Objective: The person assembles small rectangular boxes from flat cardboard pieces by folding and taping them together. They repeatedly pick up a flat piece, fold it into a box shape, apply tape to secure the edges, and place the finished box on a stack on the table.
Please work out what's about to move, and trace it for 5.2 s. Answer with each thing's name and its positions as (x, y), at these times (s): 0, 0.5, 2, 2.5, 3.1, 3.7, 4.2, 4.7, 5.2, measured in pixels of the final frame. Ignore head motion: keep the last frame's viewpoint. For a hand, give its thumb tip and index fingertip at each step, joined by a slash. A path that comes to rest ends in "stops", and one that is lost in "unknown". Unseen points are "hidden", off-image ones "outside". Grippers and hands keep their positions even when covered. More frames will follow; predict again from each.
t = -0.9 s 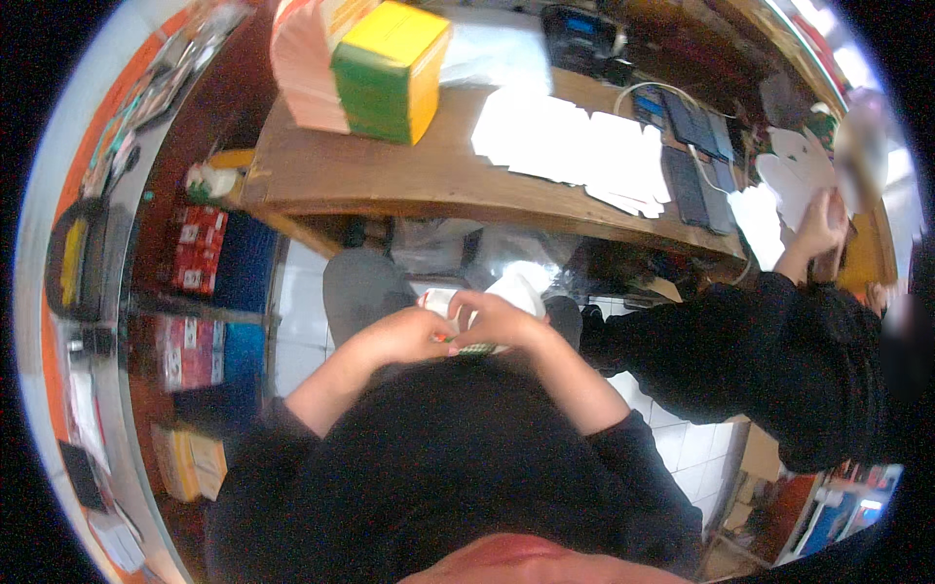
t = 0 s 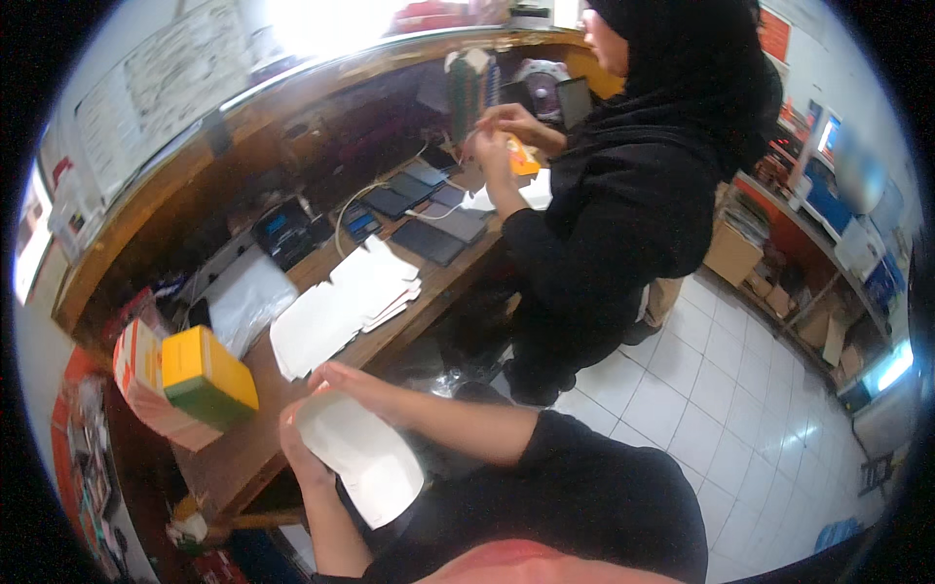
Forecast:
folded yellow, green and red cardboard box: (358, 453) (381, 464) (376, 441) (393, 495) (350, 447) (189, 369) (197, 369) stops
left hand: (301, 405)/(310, 398) (313, 416)/(329, 414) (345, 438)/(339, 427) (378, 490)/(372, 478) (319, 493)/(307, 473) (377, 497)/(372, 494) stops
right hand: (322, 369)/(313, 383) (335, 401)/(360, 426) (389, 442)/(370, 416) (400, 476)/(379, 467) (386, 452)/(367, 441) (208, 388)/(172, 352) (209, 377)/(178, 327) (338, 354)/(326, 350) (327, 325)/(325, 318)

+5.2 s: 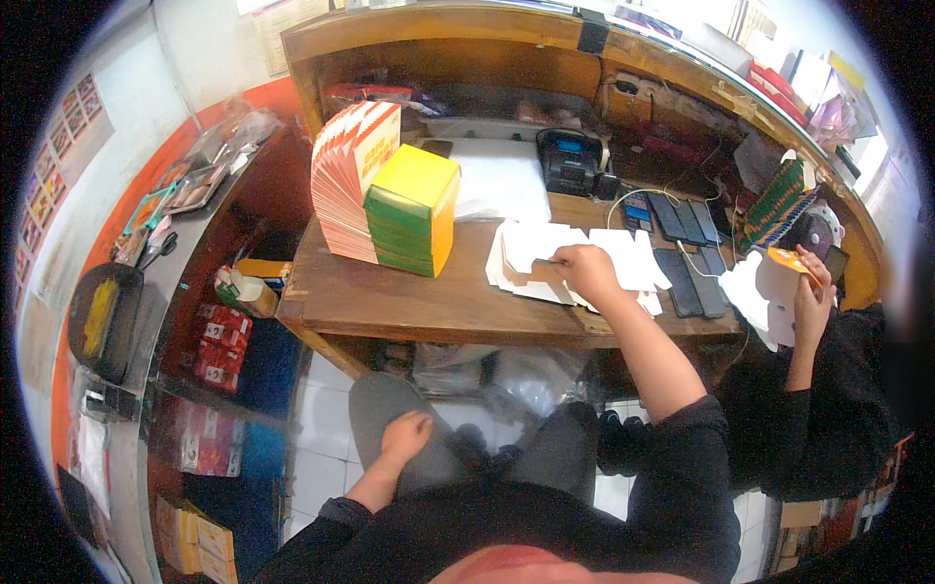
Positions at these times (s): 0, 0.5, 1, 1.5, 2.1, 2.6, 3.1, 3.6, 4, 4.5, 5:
white-backed printed cardboard box blank: (570, 255) (580, 263) (581, 267) (587, 222) (486, 416) (478, 421) (478, 418) (452, 381) (458, 375) (458, 367) (482, 371)
left hand: (429, 423)/(427, 417) (427, 424)/(426, 420) (428, 427)/(428, 421) (423, 420)/(421, 408) (462, 410)/(451, 408) (473, 426)/(481, 409) (484, 424)/(480, 410) (457, 383)/(459, 373) (468, 385)/(466, 383) (450, 389)/(453, 378) (487, 400)/(495, 383)
right hand: (554, 267)/(556, 260) (532, 276)/(552, 287) (550, 286)/(545, 278) (598, 239)/(593, 222) (499, 416)/(489, 405) (490, 422)/(485, 416) (488, 401)/(487, 388) (470, 403)/(472, 382) (483, 387)/(490, 388) (473, 401)/(476, 400) (489, 399)/(489, 401)

